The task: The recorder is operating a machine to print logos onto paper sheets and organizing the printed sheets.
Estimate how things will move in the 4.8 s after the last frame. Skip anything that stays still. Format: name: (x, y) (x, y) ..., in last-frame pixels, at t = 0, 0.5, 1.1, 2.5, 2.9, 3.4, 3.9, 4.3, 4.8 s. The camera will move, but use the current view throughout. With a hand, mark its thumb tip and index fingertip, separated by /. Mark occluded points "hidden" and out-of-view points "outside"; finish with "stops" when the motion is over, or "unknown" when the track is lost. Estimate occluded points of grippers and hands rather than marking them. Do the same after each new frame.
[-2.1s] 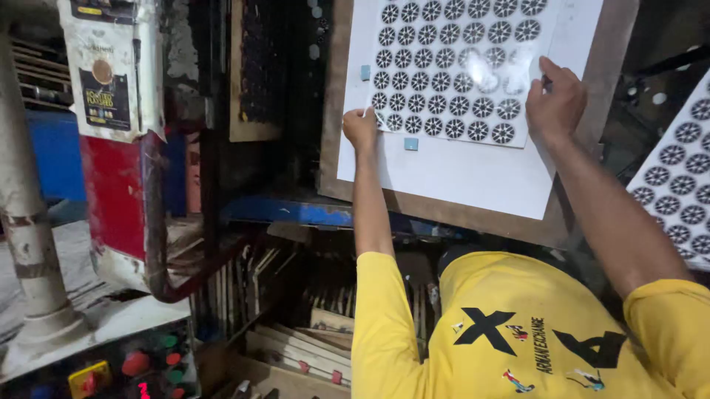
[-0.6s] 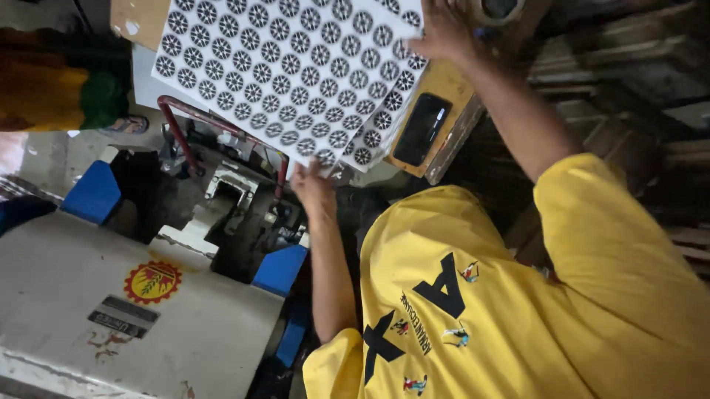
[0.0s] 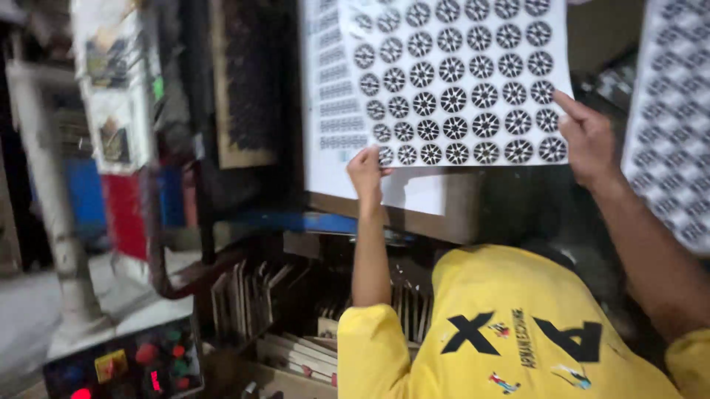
sheet printed with wheel logos: (460, 72) (399, 76) hidden (320, 103) hidden hidden hidden hidden hidden
sheet printed with wheel logos: (674, 122) (674, 122) (674, 122) (438, 97) (408, 103) hidden hidden hidden (346, 49)
sheet printed with wheel logos: hidden hidden hidden (608, 141) (608, 141) (608, 141) (690, 121) outside (525, 95)
left hand: (375, 146)/(381, 151) (335, 148)/(330, 153) (670, 288)/(663, 284) (354, 150)/(360, 155) (341, 146)/(343, 152) (399, 184)/(400, 192) (571, 202)/(558, 199) (576, 185)/(571, 197) (418, 147)/(422, 153)
right hand: (561, 122)/(555, 96) (469, 130)/(470, 115) (707, 296)/outside (518, 124)/(511, 102) (464, 126)/(463, 112) (544, 231)/(546, 217) (709, 273)/outside outside (604, 157)/(586, 132)

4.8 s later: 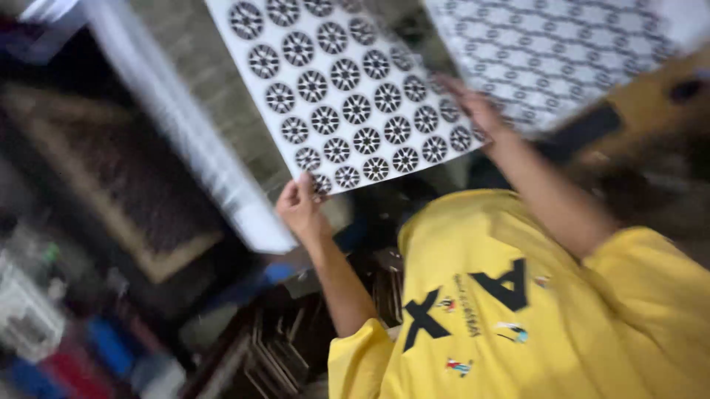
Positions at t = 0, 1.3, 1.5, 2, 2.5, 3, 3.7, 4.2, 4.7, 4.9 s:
sheet printed with wheel logos: (344, 94) hidden hidden hidden (192, 122) hidden hidden hidden hidden hidden
sheet printed with wheel logos: (549, 50) (549, 50) (549, 50) outside (403, 68) (271, 110) hidden hidden hidden hidden
sheet printed with wheel logos: hidden hidden hidden hidden (567, 47) (567, 47) (567, 47) (446, 31) (474, 50) (391, 78)
left hand: (303, 175)/(311, 176) (461, 135)/(462, 136) (480, 121)/(471, 120) (479, 110)/(469, 129) (332, 134)/(334, 127) (268, 162)/(274, 168) (447, 128)/(447, 130) (471, 116)/(467, 121) (480, 84)/(481, 92) (362, 127)/(366, 131)
right hand: (457, 92)/(436, 76) (609, 124)/(648, 92) (590, 127)/(608, 103) (599, 128)/(613, 103) (488, 62)/(477, 37) (337, 68)/(329, 48) (522, 145)/(523, 143) unknown

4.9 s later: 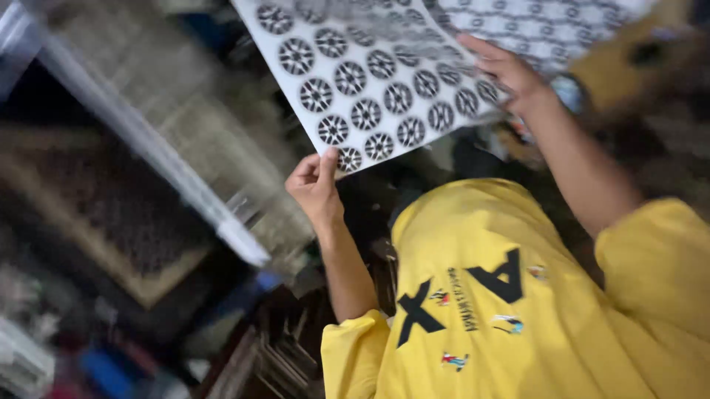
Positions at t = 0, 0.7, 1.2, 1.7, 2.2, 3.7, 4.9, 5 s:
sheet printed with wheel logos: (372, 83) (275, 104) hidden hidden hidden hidden hidden hidden
sheet printed with wheel logos: (538, 24) (538, 24) (538, 24) (487, 1) (481, 21) hidden hidden hidden
sheet printed with wheel logos: hidden hidden hidden hidden (512, 113) (512, 113) (294, 63) (258, 73)
left hand: (328, 150)/(333, 153) (237, 195)/(239, 196) outside/(432, 398) (465, 113)/(453, 116) (443, 90)/(443, 101) (387, 154)/(388, 147) (287, 163)/(292, 161) (265, 180)/(276, 179)
right hand: (481, 63)/(468, 35) (315, 125)/(303, 115) (455, 176)/(447, 163) (644, 81)/(650, 68) (600, 56)/(634, 17) (463, 108)/(470, 67) (433, 85)/(417, 68) (412, 81)/(394, 65)

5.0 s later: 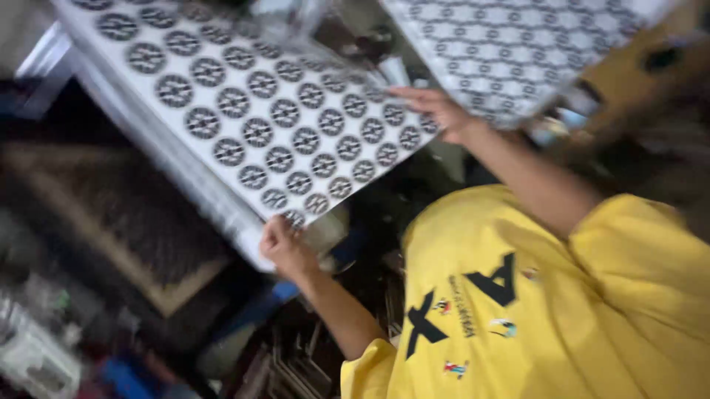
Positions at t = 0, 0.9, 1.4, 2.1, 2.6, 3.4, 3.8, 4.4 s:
sheet printed with wheel logos: (261, 116) (176, 126) hidden hidden hidden hidden hidden hidden
sheet printed with wheel logos: (510, 47) (510, 47) (510, 47) outside (265, 123) (176, 141) hidden hidden
sheet printed with wheel logos: hidden hidden hidden (538, 17) (538, 17) (538, 17) (538, 17) (442, 21)
left hand: (276, 217)/(286, 215) (240, 241)/(242, 234) (457, 149)/(458, 147) (441, 88)/(437, 75) (274, 201)/(278, 201) (274, 234)/(282, 216) (555, 319)/(604, 298) (467, 81)/(466, 84)
right hand: (409, 105)/(389, 91) (401, 100)/(389, 88) (473, 118)/(471, 75) (574, 50)/(583, 22) (362, 94)/(347, 76) (417, 104)/(406, 88) (484, 104)/(482, 65) (545, 43)/(559, 1)

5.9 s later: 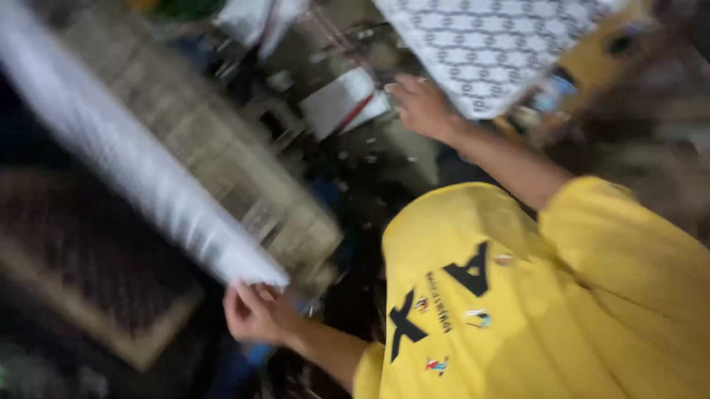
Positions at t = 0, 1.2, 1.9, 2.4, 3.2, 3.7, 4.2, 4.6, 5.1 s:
sheet printed with wheel logos: (488, 44) (475, 4) (232, 168) (152, 190) (152, 190) (152, 190) (152, 190) hidden hidden
sheet printed with wheel logos: hidden hidden (484, 34) (484, 34) (406, 41) (408, 56) (307, 81) (249, 106) hidden
left hand: (241, 279)/(245, 277) (416, 100)/(409, 87) (238, 210)/(243, 215) (225, 272)/(221, 265) (439, 114)/(422, 111) (437, 107)/(433, 124) (270, 177)/(279, 180) (230, 210)/(233, 213) (314, 224)/(316, 241)
right hand: (400, 112)/(390, 90) (524, 66)/(529, 34) (306, 117)/(291, 94) (364, 103)/(349, 93) (484, 59)/(499, 20) (530, 59)/(532, 39) (368, 57)/(354, 39) (273, 109)/(261, 94) (424, 104)/(421, 69)

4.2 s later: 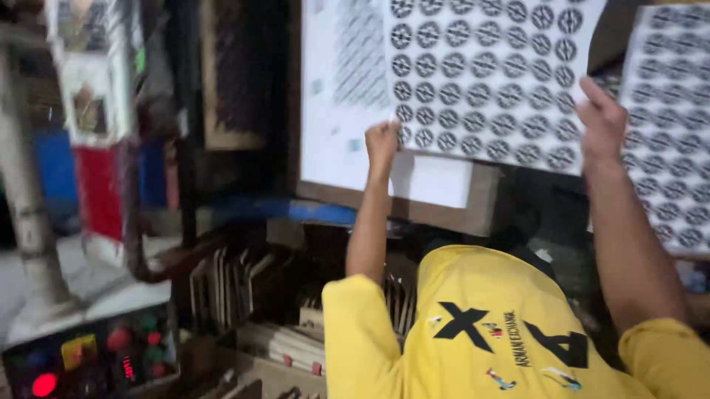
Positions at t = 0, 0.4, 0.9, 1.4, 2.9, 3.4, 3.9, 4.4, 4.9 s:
sheet printed with wheel logos: (488, 78) (424, 53) hidden hidden hidden hidden hidden hidden hidden
sheet printed with wheel logos: (669, 122) (669, 122) (669, 122) (669, 122) (395, 63) hidden hidden hidden (331, 61)
sheet printed with wheel logos: hidden hidden hidden hidden (654, 129) (654, 129) (654, 129) (556, 74) (447, 53)
left hand: (400, 121)/(402, 130) (338, 114)/(336, 118) (410, 188)/(400, 201) (543, 206)/(540, 210) (321, 120)/(317, 122) (483, 183)/(485, 187) (530, 174)/(535, 178) (531, 120)/(537, 111) (363, 107)/(366, 111)
right hand: (575, 109)/(580, 84) (464, 74)/(469, 54) (572, 186)/(604, 159) (575, 198)/(594, 169) (476, 95)/(468, 83) (563, 184)/(602, 156) (559, 178)/(581, 152) (627, 166)/(640, 144) (522, 82)/(525, 59)

